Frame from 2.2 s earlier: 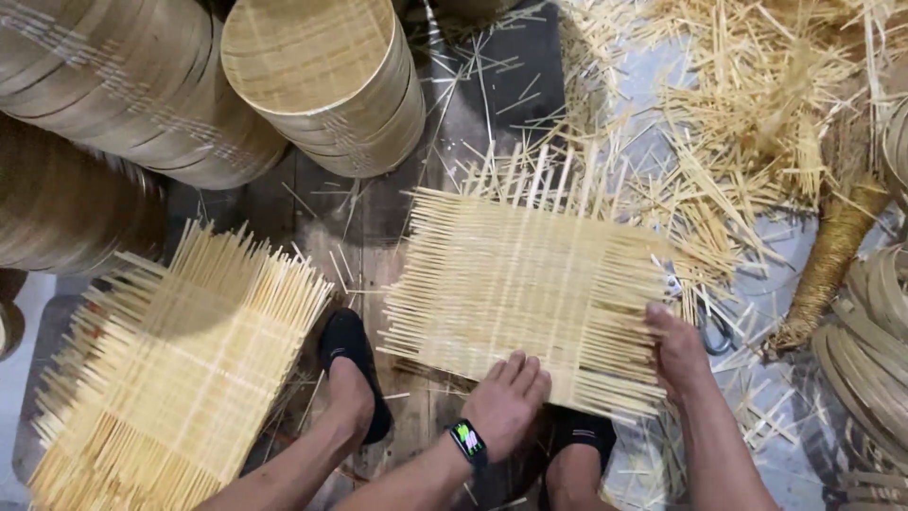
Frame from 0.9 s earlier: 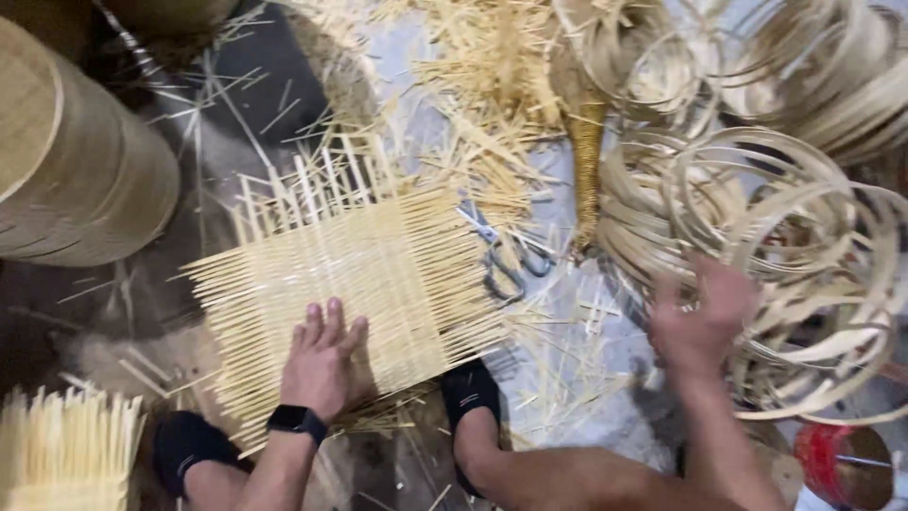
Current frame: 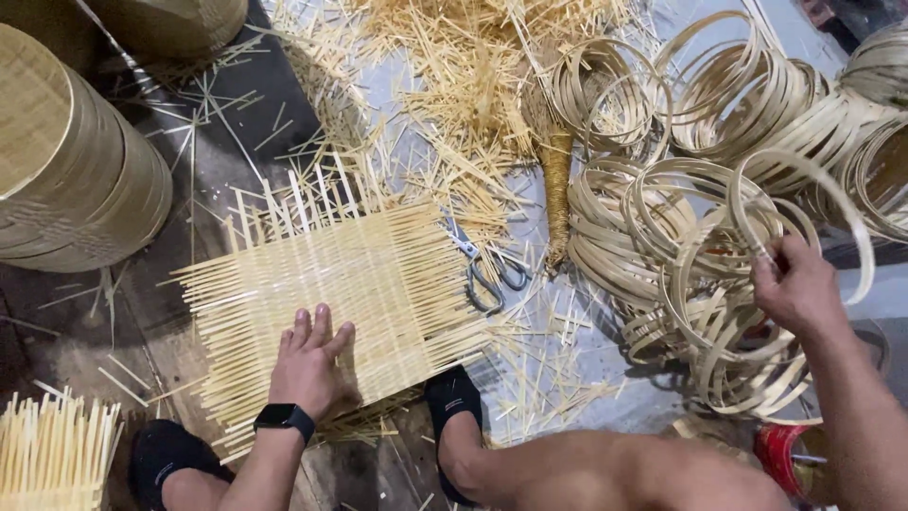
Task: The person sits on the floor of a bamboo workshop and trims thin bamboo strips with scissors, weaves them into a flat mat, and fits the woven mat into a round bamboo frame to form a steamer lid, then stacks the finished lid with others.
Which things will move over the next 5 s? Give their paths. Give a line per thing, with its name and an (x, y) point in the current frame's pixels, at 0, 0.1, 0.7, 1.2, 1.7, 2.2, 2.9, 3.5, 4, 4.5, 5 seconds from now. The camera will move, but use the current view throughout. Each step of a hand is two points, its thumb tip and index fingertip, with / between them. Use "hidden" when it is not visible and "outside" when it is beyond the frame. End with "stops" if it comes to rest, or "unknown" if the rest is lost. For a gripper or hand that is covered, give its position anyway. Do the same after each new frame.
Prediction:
woven bamboo mat: (332, 308) (330, 310) (333, 319) (336, 310) (336, 310) (336, 310) (336, 310) (336, 310) (334, 280) (333, 266) (334, 277)
thin bamboo hoop: (802, 227) (784, 234) (752, 219) (378, 266) (350, 290) (355, 312) (355, 311) (352, 315) (358, 300) (357, 297) (353, 304)
left hand: (352, 397)/(350, 321) (355, 400)/(350, 322) (356, 387)/(344, 329) (236, 295)/(267, 297) (222, 300)/(246, 301) (273, 329)/(261, 322) (283, 351)/(273, 342) (285, 357)/(274, 350) (309, 246)/(309, 245) (325, 234)/(325, 239) (324, 237)/(318, 262)
right hand: (757, 262)/(769, 256) (756, 257)/(767, 252) (723, 229)/(716, 211) (435, 214)/(442, 182) (424, 235)/(421, 239) (412, 274)/(420, 267) (405, 262)/(411, 251) (409, 276)/(413, 268) (345, 398)/(324, 338) (339, 237)/(334, 231) (356, 235)/(355, 233)

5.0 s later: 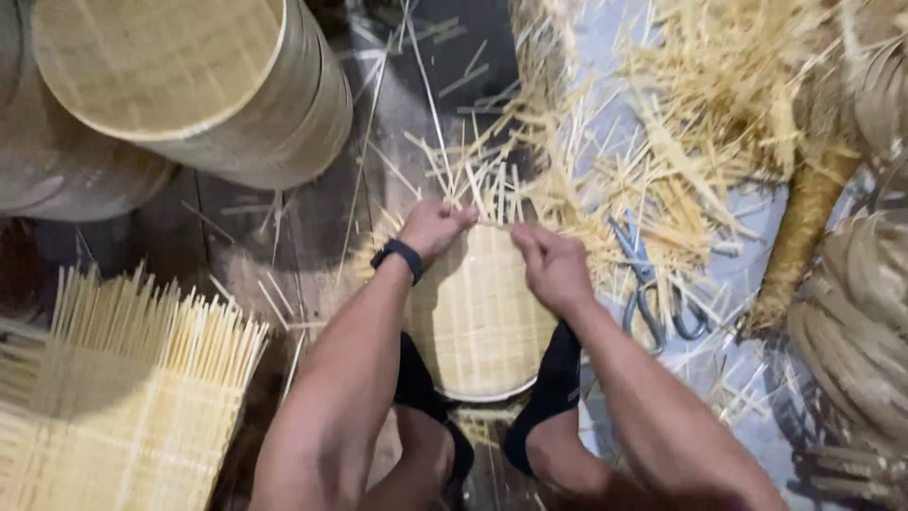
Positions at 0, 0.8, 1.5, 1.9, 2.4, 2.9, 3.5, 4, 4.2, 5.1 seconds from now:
woven bamboo mat: (485, 305) (476, 328) (495, 386) (475, 358) (496, 353) (468, 378) (489, 375) (492, 370) (495, 367) (497, 380)
thin bamboo hoop: (485, 309) (475, 319) (466, 356) (459, 339) (488, 340) (463, 356) (481, 345) (480, 341) (482, 344) (482, 360)
grey-handled scissors: (650, 284) (650, 284) (626, 288) (646, 340) (651, 361) (539, 346) (597, 360) (598, 340) (576, 316) (585, 314)
round wooden mold with handle: hidden hidden (467, 348) (459, 330) (489, 338) (466, 349) (487, 342) (486, 338) (489, 340) (485, 363)
left hand: (477, 213)/(460, 237) (426, 226)/(419, 248) (451, 431)/(462, 416) (510, 355)/(416, 295) (508, 386)/(500, 304) (481, 369)/(451, 304) (511, 364)/(459, 302) (503, 363)/(464, 297) (503, 363)/(466, 292) (468, 390)/(492, 314)
right hand: (519, 235)/(517, 228) (548, 257)/(549, 257) (626, 331)/(654, 314) (621, 373)/(618, 358) (631, 364)/(647, 369) (522, 366)/(532, 386) (590, 387)/(613, 351) (599, 360)/(615, 338) (577, 330)/(610, 308) (593, 326)/(608, 313)

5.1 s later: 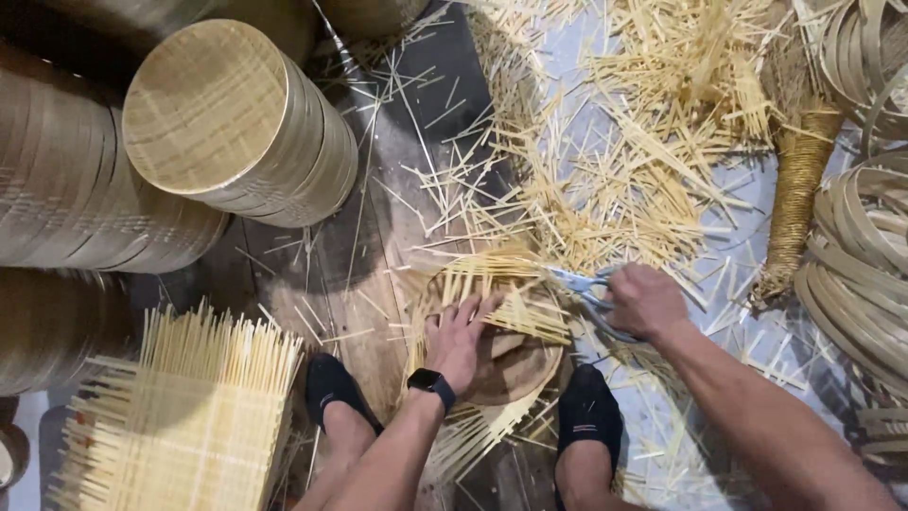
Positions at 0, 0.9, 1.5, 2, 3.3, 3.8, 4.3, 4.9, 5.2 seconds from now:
thin bamboo hoop: (494, 338) (484, 331) (486, 334) (482, 336) (478, 340) (476, 338) (488, 336) (475, 343) (475, 338)
grey-handled scissors: (589, 288) (595, 312) (569, 284) (554, 275) (563, 287) (561, 284) (550, 282) (558, 286) (611, 277)
round wooden mold with handle: (497, 341) (488, 328) (486, 336) (483, 334) (478, 339) (477, 338) (489, 336) (476, 343) (476, 339)
left hand: (485, 368)/(496, 294) (528, 351)/(460, 318) (523, 359)/(484, 306) (510, 380)/(501, 317) (497, 367)/(464, 294) (503, 369)/(493, 299) (531, 367)/(509, 305) (492, 403)/(511, 341) (496, 388)/(506, 340)
right hand: (603, 301)/(616, 287) (602, 332)/(623, 329) (580, 305)/(613, 287) (573, 293)/(598, 278) (590, 303)/(592, 287) (589, 297)/(606, 291) (584, 282)/(590, 274) (604, 295)/(591, 285) (673, 288)/(694, 289)

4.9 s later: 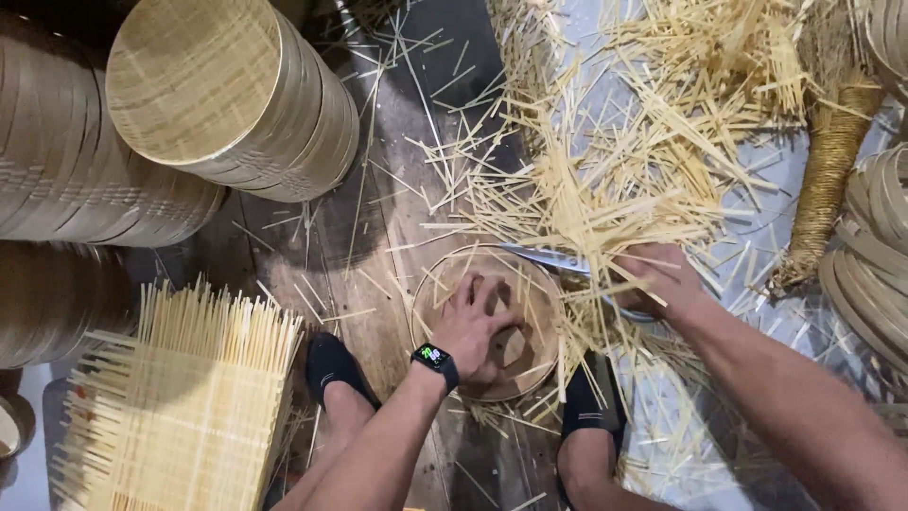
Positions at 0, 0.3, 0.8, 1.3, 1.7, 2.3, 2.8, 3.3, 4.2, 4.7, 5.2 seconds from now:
woven bamboo mat: (485, 321) (486, 317) (488, 313) (522, 325) (511, 328) (505, 330) (515, 329) (512, 301) (568, 277) (396, 280) (471, 289)
thin bamboo hoop: (485, 322) (486, 317) (488, 314) (522, 325) (511, 330) (505, 330) (515, 329) (512, 301) (568, 277) (396, 280) (471, 289)
grey-handled scissors: (575, 265) (636, 255) (722, 241) (687, 246) (691, 270) stops
round wooden mold with handle: (487, 322) (487, 318) (493, 315) (526, 326) (515, 330) (507, 332) (513, 328) (512, 300) (581, 308) (577, 312) (500, 278)
left hand: (501, 383)/(523, 321) (506, 369)/(518, 320) (510, 359)/(521, 313) (476, 273)/(459, 256) (498, 252)/(486, 252) (428, 314)/(430, 321) (435, 315)/(437, 318) (484, 358)/(491, 350) (552, 336)/(531, 288) (291, 250)/(314, 262) (392, 237)/(399, 240)
right hand: (622, 276)/(609, 265) (694, 269)/(717, 270) (715, 263)/(711, 263) (683, 287)/(714, 276) (574, 300)/(579, 298) (577, 338)/(586, 335) (592, 336)/(591, 337) (570, 340)/(567, 350) (578, 310)/(570, 299) (605, 318)/(576, 306) (563, 355)/(556, 331)

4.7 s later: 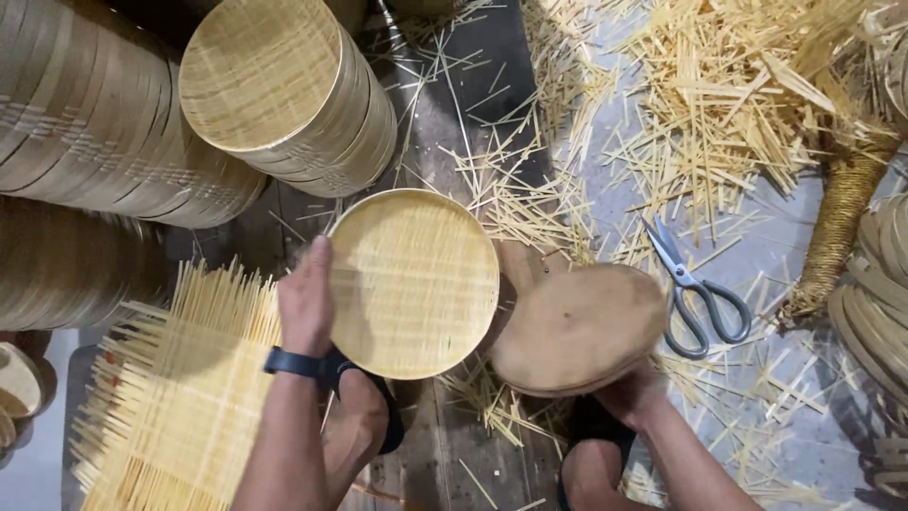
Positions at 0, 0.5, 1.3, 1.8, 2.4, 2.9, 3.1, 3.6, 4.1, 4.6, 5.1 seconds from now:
woven bamboo mat: (411, 284) (481, 301) (328, 51) (256, 45) (260, 52) stops
thin bamboo hoop: (411, 284) (481, 301) (328, 51) (256, 45) (260, 52) stops
round wooden mold with handle: (582, 329) (511, 289) (511, 289) (511, 289) (511, 289) (511, 289) (511, 289) (511, 289) hidden hidden hidden
woven bamboo mat: (191, 390) (191, 390) (191, 390) (191, 390) (224, 338) (202, 330) (182, 367) (176, 387) (518, 294) (519, 293) (516, 280)
left hand: (323, 241)/(340, 256) (413, 242)/(418, 246) (335, 146)/(354, 137) (275, 142)/(287, 127) (281, 354)/(266, 355) (216, 379)/(203, 361) (235, 392)/(218, 387) (228, 370)/(233, 358) (529, 408)/(543, 375) (480, 327)/(442, 298) (517, 376)/(533, 312)
right hand: (608, 337)/(580, 324) (565, 370)/(560, 348) (574, 391)/(564, 377) (572, 389)/(563, 375) (568, 378)/(561, 367) (572, 371)/(566, 358) (570, 374)/(564, 362) (577, 378)/(570, 365) (643, 324)/(640, 323) (588, 334)/(613, 302) (570, 332)/(598, 296)

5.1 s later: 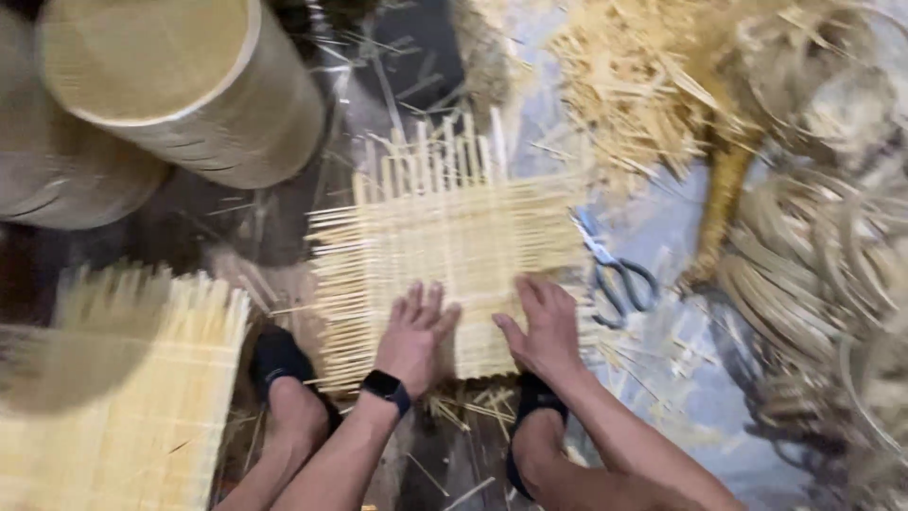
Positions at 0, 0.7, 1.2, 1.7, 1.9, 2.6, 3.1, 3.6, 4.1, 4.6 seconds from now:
woven bamboo mat: (447, 277) (437, 272) (438, 288) (438, 288) (438, 288) (438, 288) (438, 288) (438, 288) (434, 261) (448, 243)
thin bamboo hoop: hidden outside (471, 246) (489, 289) (453, 278) (450, 282) (452, 286) (443, 291) (446, 279) (456, 269)
left hand: (454, 371)/(465, 307) (445, 373)/(456, 300) (344, 211)/(381, 219) (367, 261)/(391, 279) (326, 265)/(357, 263) (377, 292)/(368, 285) (378, 296)/(368, 291) (368, 298)/(361, 298) (420, 208)/(414, 193) (431, 208)/(427, 193)
right hand: (500, 321)/(522, 285) outside (614, 387)/(587, 331) (592, 170)/(602, 218) (568, 197)/(546, 226) (521, 259)/(524, 245) (522, 264)/(527, 255) (520, 264)/(526, 258) (414, 358)/(407, 302) (442, 270)/(440, 239)

